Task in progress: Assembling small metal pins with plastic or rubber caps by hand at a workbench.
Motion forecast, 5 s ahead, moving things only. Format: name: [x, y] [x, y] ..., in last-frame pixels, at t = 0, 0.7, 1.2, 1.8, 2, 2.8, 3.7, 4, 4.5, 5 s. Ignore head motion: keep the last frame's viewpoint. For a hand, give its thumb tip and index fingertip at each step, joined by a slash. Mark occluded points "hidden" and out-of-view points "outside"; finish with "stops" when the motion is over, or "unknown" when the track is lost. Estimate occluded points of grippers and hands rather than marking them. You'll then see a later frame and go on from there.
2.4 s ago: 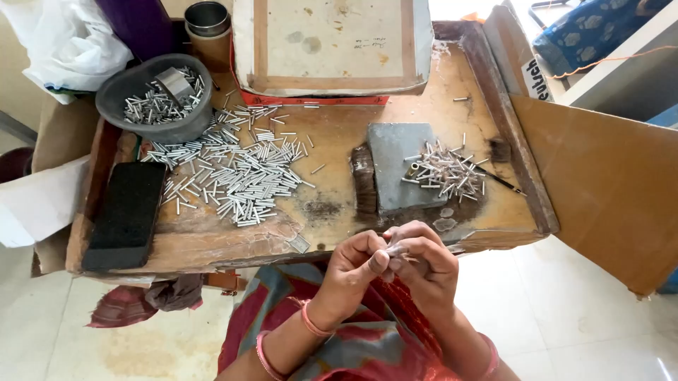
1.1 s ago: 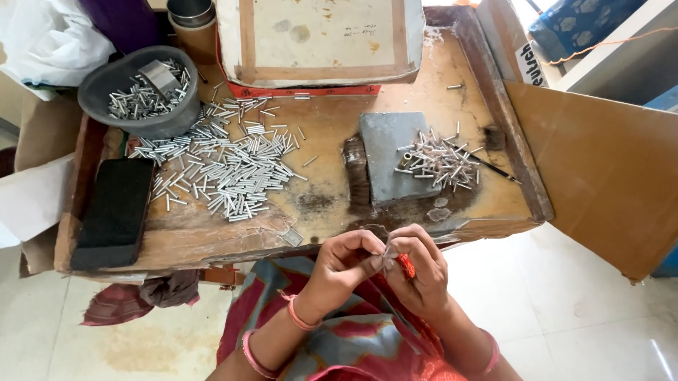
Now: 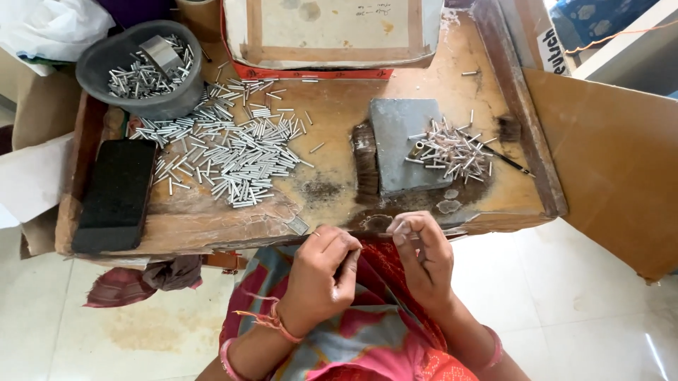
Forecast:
small translucent plastic piece: [402, 229] [395, 230] [390, 230] [397, 236] [394, 227] hidden hidden [387, 186] [392, 224] [395, 216]
left hand: [353, 253]/[354, 249] [353, 226]/[356, 213] [375, 235]/[373, 229] [377, 241]/[369, 242] [381, 233]/[375, 235] [361, 187]/[375, 159] [363, 185]/[362, 177] [369, 194]/[371, 174] [382, 224]/[377, 221] [329, 189]/[337, 180]
right hand: [398, 233]/[401, 232] [379, 217]/[377, 204] [389, 240]/[394, 231] [394, 245]/[398, 239] [390, 234]/[395, 226] [383, 189]/[378, 183] [373, 185]/[373, 172] [391, 192]/[388, 187] [389, 234]/[396, 222] [396, 220]/[399, 214]

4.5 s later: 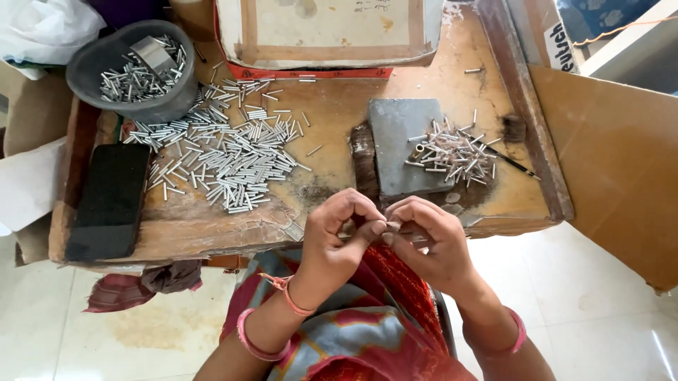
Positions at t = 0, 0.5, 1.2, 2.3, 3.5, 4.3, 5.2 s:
small silver metal pin: hidden hidden [385, 213] [396, 235] [393, 238] [403, 238] [411, 238]
small translucent plastic piece: [391, 224] [395, 216] [395, 209] [411, 228] [402, 235] [412, 235] [421, 238]
left hand: [380, 225]/[375, 222] [326, 188]/[334, 179] [375, 219]/[383, 211] [388, 240]/[381, 236] [387, 245]/[380, 244] [398, 241]/[390, 242] [407, 240]/[396, 242]
right hand: [388, 234]/[395, 222] [396, 220]/[398, 214] [401, 214]/[394, 213] [415, 237]/[414, 232] [403, 244]/[401, 236] [415, 243]/[416, 237] [415, 242]/[422, 236]

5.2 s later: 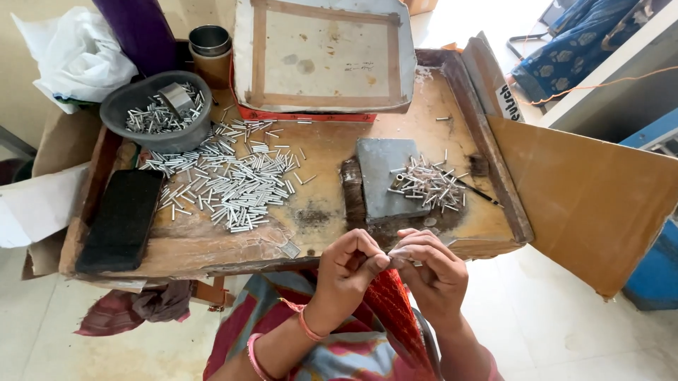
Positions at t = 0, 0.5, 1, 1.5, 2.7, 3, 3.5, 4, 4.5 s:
small silver metal pin: [390, 257] [424, 193] hidden hidden hidden hidden hidden hidden hidden
small translucent plastic piece: [398, 257] [428, 196] hidden hidden hidden hidden hidden hidden hidden
small translucent plastic piece: hidden hidden hidden hidden [372, 218] [377, 237] [377, 250] [375, 245] [378, 249]
left hand: [387, 260]/[377, 262] [362, 181]/[355, 165] [349, 159]/[350, 163] [320, 154]/[341, 154] [355, 231]/[362, 205] [373, 244]/[376, 241] [369, 245]/[364, 254] [297, 188]/[299, 182] [368, 254]/[368, 258]
right hand: [393, 260]/[398, 254] [426, 195]/[430, 193] [352, 237]/[350, 224] [352, 210]/[351, 200] [380, 221]/[377, 222] [389, 248]/[378, 241] [380, 255]/[383, 248] [376, 246]/[379, 242] [378, 256]/[380, 250]

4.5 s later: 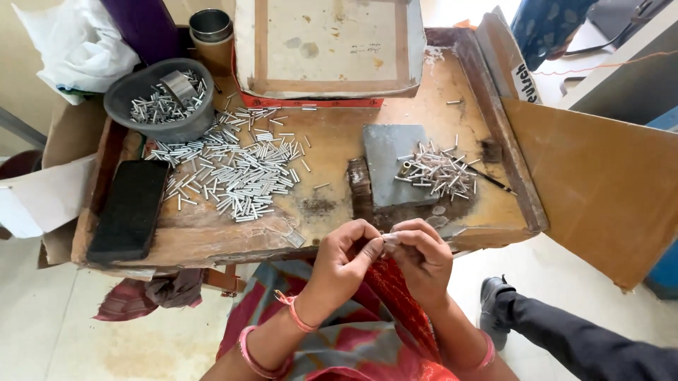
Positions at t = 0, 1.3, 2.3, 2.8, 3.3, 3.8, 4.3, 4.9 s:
short brass tube: [405, 167] [405, 167] [405, 167] [403, 175] [393, 183] [392, 182] [391, 187] [389, 194]
small translucent plastic piece: [390, 239] [366, 195] [402, 226] [415, 215] hidden hidden hidden [414, 190]
left hand: [380, 244]/[380, 248] [358, 203]/[356, 197] [395, 227]/[391, 230] [402, 177]/[399, 168] [390, 193]/[384, 185] [387, 192]/[383, 183] [386, 192]/[381, 182] [400, 206]/[401, 201]
right hand: [390, 246]/[392, 240] [370, 199]/[369, 188] [403, 235]/[407, 226] [415, 223]/[413, 219] [405, 180]/[401, 174] [399, 191]/[396, 160] [397, 184]/[394, 166] [419, 198]/[417, 196]

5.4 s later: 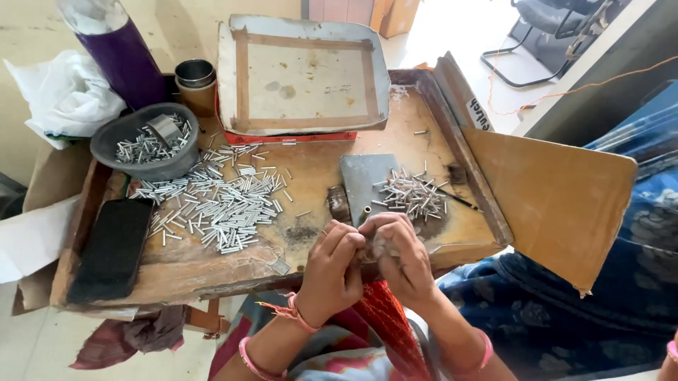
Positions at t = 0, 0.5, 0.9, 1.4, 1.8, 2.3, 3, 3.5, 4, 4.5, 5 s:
small silver metal pin: [303, 214] [303, 214] [303, 214] [303, 214] [303, 214] [303, 214] hidden hidden hidden [369, 265] [381, 269]
small translucent plastic piece: [373, 224] [359, 236] [346, 247] [392, 240] [393, 241] [392, 244] [390, 244] [382, 254] [377, 262] [384, 264] [391, 263]
left hand: [353, 257]/[361, 243] [314, 232]/[311, 230] [342, 250]/[338, 253] [344, 265]/[345, 251] [338, 242]/[340, 232] [335, 252]/[322, 208] [316, 231]/[318, 224] [369, 264]/[377, 250] [365, 276]/[372, 262] [365, 279]/[376, 271] [375, 274]/[371, 271]
right hand: [380, 248]/[377, 240] [345, 227]/[344, 218] [350, 258]/[349, 245] [396, 247]/[394, 242] [395, 247]/[393, 243] [393, 249]/[392, 246] [391, 248]/[389, 245] [393, 254]/[387, 258] [387, 276]/[378, 262] [391, 274]/[387, 269] [396, 271]/[394, 267]

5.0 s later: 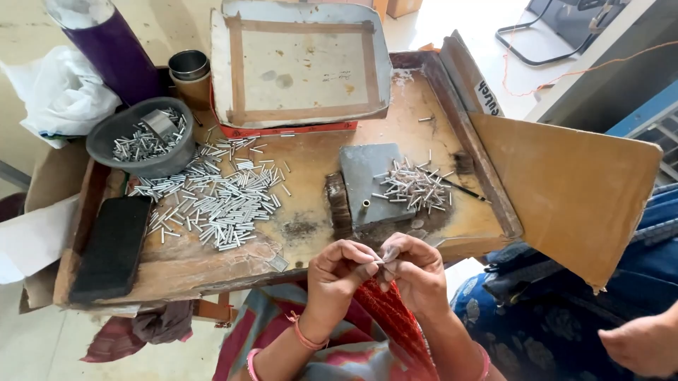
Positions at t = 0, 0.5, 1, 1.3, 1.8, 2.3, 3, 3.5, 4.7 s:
left hand: [373, 266]/[368, 263] [369, 263]/[363, 261] [372, 262]/[367, 261] [373, 261]/[369, 263] [376, 266]/[370, 266] [377, 268]/[367, 269] [333, 235]/[330, 233] [371, 240]/[334, 190] [326, 221]/[329, 210]
right hand: [394, 263]/[392, 259] [384, 265]/[382, 256] [389, 264]/[386, 253] [391, 265]/[389, 258] [389, 267]/[393, 262] [386, 270]/[387, 263] [403, 191]/[411, 177] [393, 176]/[394, 171] [343, 220]/[343, 213]

